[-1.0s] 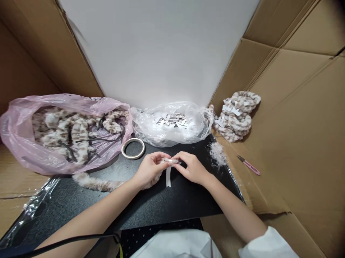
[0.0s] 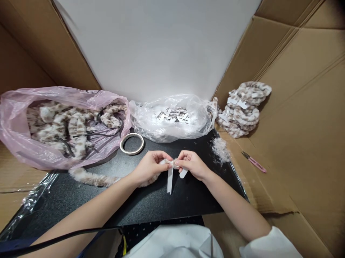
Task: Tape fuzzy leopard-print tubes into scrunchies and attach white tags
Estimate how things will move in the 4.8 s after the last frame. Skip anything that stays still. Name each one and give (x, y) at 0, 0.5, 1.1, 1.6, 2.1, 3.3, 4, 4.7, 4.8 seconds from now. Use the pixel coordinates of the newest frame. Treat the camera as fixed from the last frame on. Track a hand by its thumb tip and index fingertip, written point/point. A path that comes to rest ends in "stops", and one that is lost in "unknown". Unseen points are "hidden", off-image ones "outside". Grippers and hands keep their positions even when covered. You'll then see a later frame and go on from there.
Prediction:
fuzzy leopard-print tube: (118, 181) (120, 182) (124, 179) (126, 179) (125, 179) (125, 179) (127, 177) (126, 175) (126, 174)
white tag: (183, 173) (185, 170) (181, 176) (183, 174) (180, 174) (178, 171) (180, 174) (181, 178) (176, 172)
white tape strip: (170, 178) (169, 174) (174, 155) (175, 154) (175, 151) (173, 152) (176, 159) (175, 166) (174, 161)
left hand: (174, 166)/(172, 163) (171, 166)/(172, 169) (175, 171)/(180, 172) (174, 168)/(176, 170) (174, 166)/(174, 167) (175, 161)/(169, 145) (174, 163)/(171, 152) (174, 167)/(173, 160) (174, 164)/(171, 157)

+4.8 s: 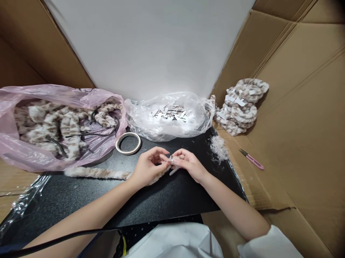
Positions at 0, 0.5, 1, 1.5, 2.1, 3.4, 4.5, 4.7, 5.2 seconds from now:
white tag: (174, 171) (169, 155) (178, 171) (178, 171) (182, 168) (178, 162) hidden hidden hidden
white tape strip: (171, 160) (173, 164) hidden hidden hidden (170, 155) (172, 165) (173, 165) (174, 167)
left hand: (172, 164)/(168, 156) (172, 162)/(167, 155) (171, 164)/(173, 163) (171, 166)/(174, 160) (171, 166)/(173, 168) (173, 161)/(172, 167) (172, 164)/(171, 172) (172, 167)/(172, 173) (174, 170)/(176, 168)
right hand: (172, 162)/(174, 159) (174, 164)/(176, 166) (173, 162)/(177, 163) (172, 161)/(176, 162) (172, 162)/(177, 163) (173, 163)/(172, 163) (171, 167)/(174, 166) (170, 170)/(177, 166) (171, 169)/(178, 166)

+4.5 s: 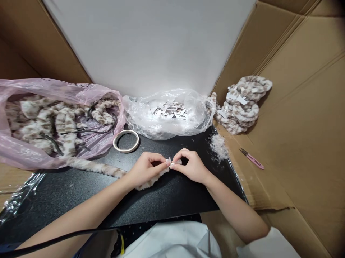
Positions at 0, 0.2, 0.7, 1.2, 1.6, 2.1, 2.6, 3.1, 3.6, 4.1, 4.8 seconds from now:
fuzzy leopard-print tube: (121, 173) (122, 172) (126, 175) (125, 175) (125, 174) (124, 173) (122, 171) (161, 178) (167, 156) (162, 178) (172, 153)
white tag: hidden hidden hidden (171, 169) (178, 169) (177, 139) (158, 146) (148, 146) hidden hidden hidden
white tape strip: (171, 163) (172, 164) (173, 166) (172, 164) (171, 162) (162, 148) hidden hidden hidden hidden hidden
left hand: (171, 163)/(170, 171) (171, 166)/(171, 172) (173, 169)/(176, 167) (171, 165)/(172, 167) (173, 163)/(173, 169) (165, 150)/(165, 159) (158, 145)/(165, 151) (126, 152)/(132, 176) (150, 138)/(159, 144) (157, 150)/(164, 145) (134, 138)/(133, 140)
right hand: (170, 166)/(173, 165) (169, 169)/(176, 165) (170, 168)/(177, 165) (171, 173)/(173, 160) (171, 161)/(175, 162) (184, 146)/(177, 150) (156, 172)/(137, 207) (181, 145)/(169, 153) (222, 117)/(211, 122) (171, 151)/(174, 152) (216, 127)/(222, 136)

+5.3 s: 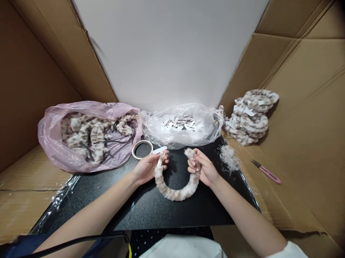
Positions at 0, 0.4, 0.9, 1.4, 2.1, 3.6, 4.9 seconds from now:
fuzzy leopard-print tube: (177, 196) (176, 202) (177, 207) (176, 208) (178, 205) (179, 199) (184, 206)
white tag: (160, 150) (160, 151) (163, 153) (175, 159) (175, 154) (176, 155) hidden
left hand: (163, 157)/(167, 153) (166, 155)/(168, 151) (170, 160)/(170, 157) (173, 163)/(168, 157) (177, 168)/(179, 165) (168, 165)/(170, 164) (173, 169)/(170, 174)
right hand: (192, 154)/(195, 156) (178, 164)/(177, 165) (178, 163)/(179, 166) (174, 169)/(175, 169) (177, 165)/(178, 165) stops

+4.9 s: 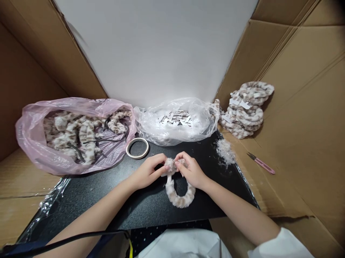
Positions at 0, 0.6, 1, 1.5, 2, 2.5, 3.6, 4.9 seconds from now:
fuzzy leopard-print tube: (181, 202) (181, 200) (175, 199) (175, 195) stops
white tape roll: (137, 148) (137, 148) (137, 148) (137, 148) (137, 148) (137, 148) (161, 153) (154, 148)
white tag: hidden hidden (168, 177) (168, 177) hidden hidden hidden (157, 170)
left hand: (170, 166)/(166, 171) (170, 164)/(172, 170) (169, 160)/(170, 164) (171, 163)/(172, 168) (169, 160)/(171, 162) (170, 162)/(170, 166) (163, 166)/(164, 165) (154, 157)/(147, 162)
right hand: (175, 163)/(176, 163) (176, 159)/(179, 157) (174, 163)/(175, 161) (177, 157)/(178, 156) (177, 156)/(178, 156) (178, 157)/(177, 157) (173, 167)/(175, 159) (186, 194)/(191, 192)

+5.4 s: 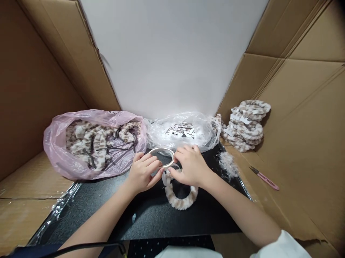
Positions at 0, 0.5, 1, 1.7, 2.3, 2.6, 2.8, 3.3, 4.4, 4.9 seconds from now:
fuzzy leopard-print tube: (181, 204) (181, 204) (181, 204) (182, 204) (184, 208) (184, 205) (183, 211) (187, 205) (187, 198) (187, 199)
white tape roll: (161, 157) (161, 156) (153, 159) (143, 163) stops
white tape strip: hidden hidden hidden (171, 154) (197, 153) (204, 152) (203, 154) (206, 149) (187, 172) (184, 171)
left hand: (161, 166)/(159, 169) (161, 157)/(153, 166) (150, 144)/(142, 156) (169, 175)/(164, 175) (176, 176)/(178, 173) (179, 172)/(181, 173) (177, 177)/(177, 178) (179, 182)/(180, 185) (183, 172)/(184, 170) (184, 172)/(183, 171)
right hand: (170, 167)/(176, 165) (174, 168)/(170, 170) (187, 176)/(186, 180) (170, 170)/(167, 151) (175, 171)/(188, 149) (182, 174)/(193, 150) (183, 175)/(195, 150) (186, 174)/(201, 146) (190, 172)/(195, 182) (184, 173)/(191, 182)

